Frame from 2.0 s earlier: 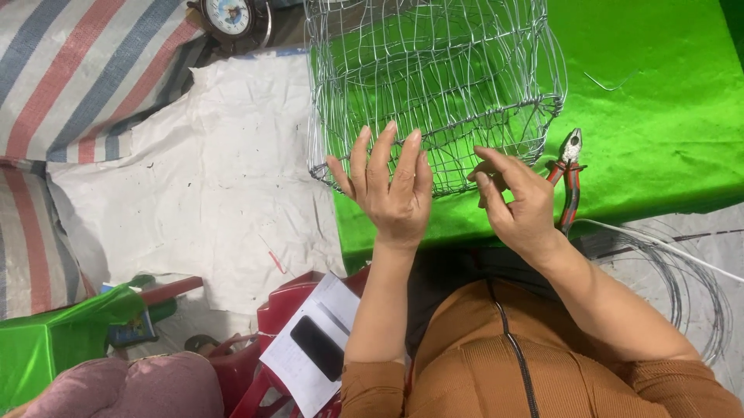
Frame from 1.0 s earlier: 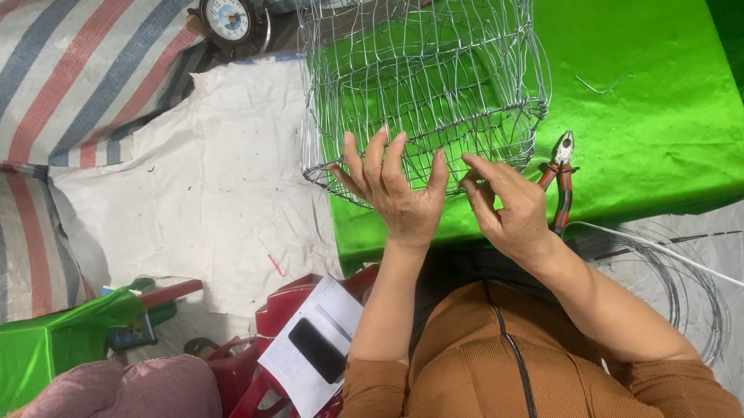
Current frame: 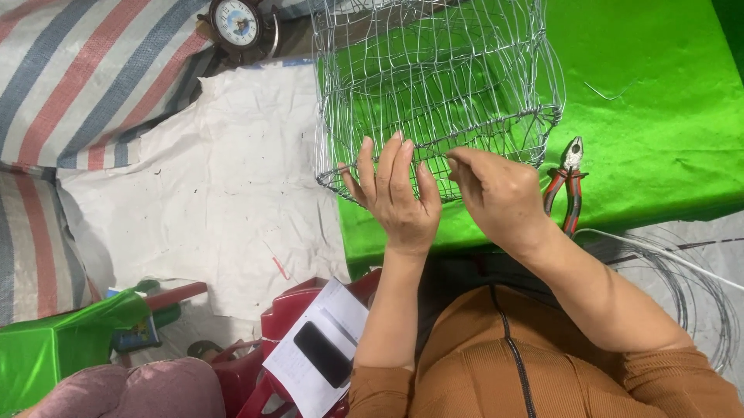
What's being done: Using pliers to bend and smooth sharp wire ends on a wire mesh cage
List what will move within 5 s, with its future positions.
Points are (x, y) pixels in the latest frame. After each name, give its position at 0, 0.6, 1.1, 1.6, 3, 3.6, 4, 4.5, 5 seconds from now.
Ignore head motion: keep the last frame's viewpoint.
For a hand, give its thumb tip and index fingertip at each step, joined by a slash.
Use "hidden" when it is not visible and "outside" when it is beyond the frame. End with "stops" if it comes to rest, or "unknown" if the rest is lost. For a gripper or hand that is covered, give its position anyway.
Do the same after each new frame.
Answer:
left hand: (421, 163)/(410, 141) (404, 173)/(398, 142) (415, 169)/(409, 140) (425, 170)/(410, 142) (442, 200)/(418, 174) (445, 194)/(435, 173) (445, 191)/(439, 175) (445, 182)/(448, 183) (440, 186)/(437, 177)
right hand: (457, 156)/(450, 154) (498, 167)/(494, 136) (480, 174)/(484, 136) (484, 177)/(486, 138) (469, 205)/(471, 168) (460, 214)/(464, 168) (459, 215)/(463, 173) (459, 209)/(459, 169) (466, 204)/(471, 166)

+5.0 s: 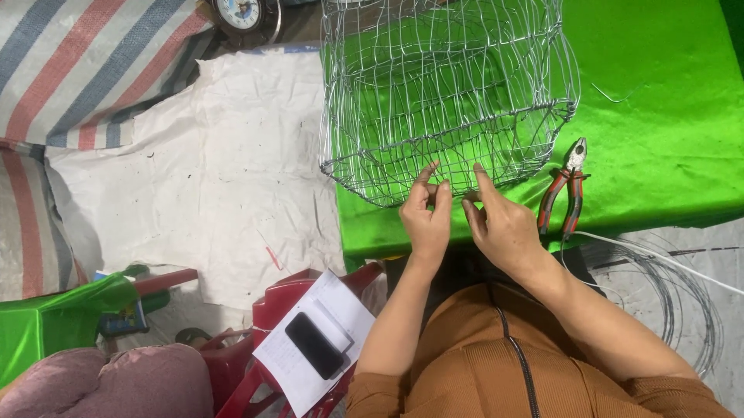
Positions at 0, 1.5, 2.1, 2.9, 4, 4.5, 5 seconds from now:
left hand: (445, 182)/(442, 172) (441, 183)/(433, 147) (437, 178)/(441, 147) (432, 183)/(431, 148) (438, 198)/(429, 169) (462, 202)/(463, 184) (488, 181)/(491, 170)
right hand: (470, 201)/(477, 163) (496, 150)/(490, 134) (497, 153)/(492, 135) (493, 160)/(495, 133) (533, 177)/(534, 161) (509, 185)/(507, 174) (498, 179)/(497, 175)

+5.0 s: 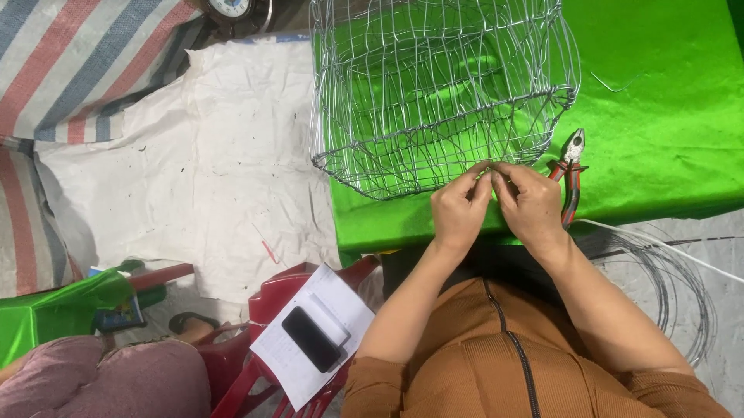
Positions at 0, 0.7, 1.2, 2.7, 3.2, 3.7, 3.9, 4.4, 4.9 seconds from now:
wire mesh cage: (442, 88) (440, 83) (441, 71) (446, 65) (444, 82) stops
left hand: (484, 175)/(488, 164) (490, 173)/(489, 175) (489, 173)/(488, 174) (485, 181)/(485, 171) (444, 200)/(443, 191) (447, 208)/(447, 199) (453, 205)/(458, 200) (463, 203)/(462, 188) (448, 204)/(448, 193)
right hand: (494, 172)/(493, 169) (495, 174)/(496, 174) (497, 176)/(498, 176) (536, 176)/(536, 158) (524, 185)/(518, 172) (502, 197)/(503, 177) (497, 196)/(498, 175) (489, 185)/(496, 177) (499, 189)/(502, 180)

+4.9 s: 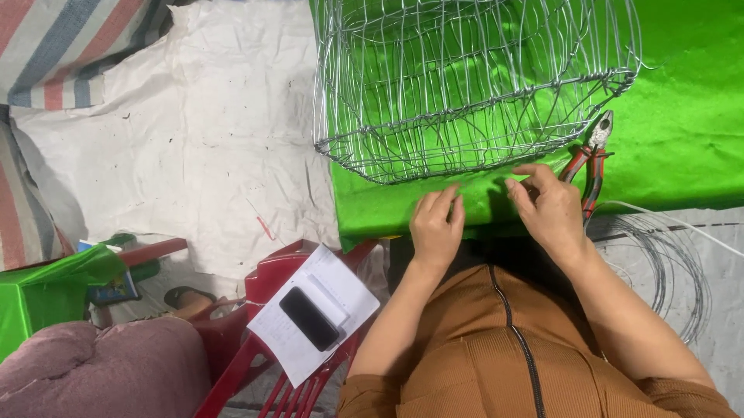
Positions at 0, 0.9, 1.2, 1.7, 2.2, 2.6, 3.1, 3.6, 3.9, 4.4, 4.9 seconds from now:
wire mesh cage: (467, 79) (470, 79) (469, 79) (471, 78) (472, 77) (478, 77) (481, 79) (482, 78) (481, 77) (494, 78) (493, 78)
left hand: (457, 196)/(457, 184) (461, 173)/(451, 171) (455, 171)/(448, 171) (453, 171)/(446, 173) (418, 188)/(407, 173) (414, 189)/(411, 167) (423, 183)/(417, 164) (421, 176)/(429, 159) (420, 174)/(428, 161) (435, 183)/(427, 166) (441, 181)/(427, 167)
right hand: (510, 182)/(514, 172) (468, 196)/(469, 170) (468, 193)/(468, 170) (472, 192)/(464, 169) (467, 199)/(460, 172) (461, 200)/(453, 169) (463, 203)/(452, 167) (464, 199)/(449, 167) stops

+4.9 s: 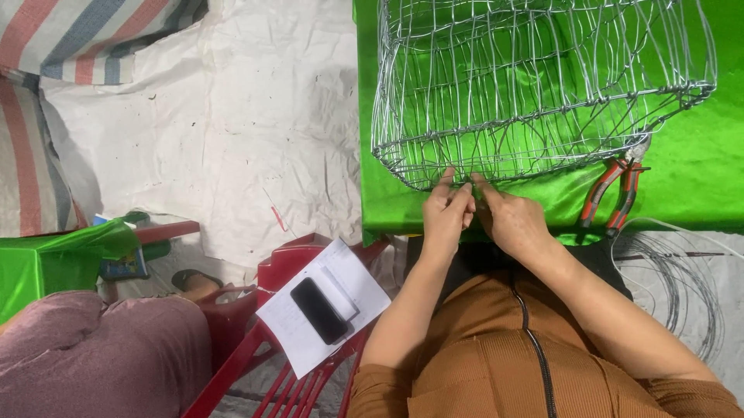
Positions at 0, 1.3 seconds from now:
wire mesh cage: (538, 87) (515, 87)
right hand: (491, 206)/(476, 178) (478, 193)/(472, 177)

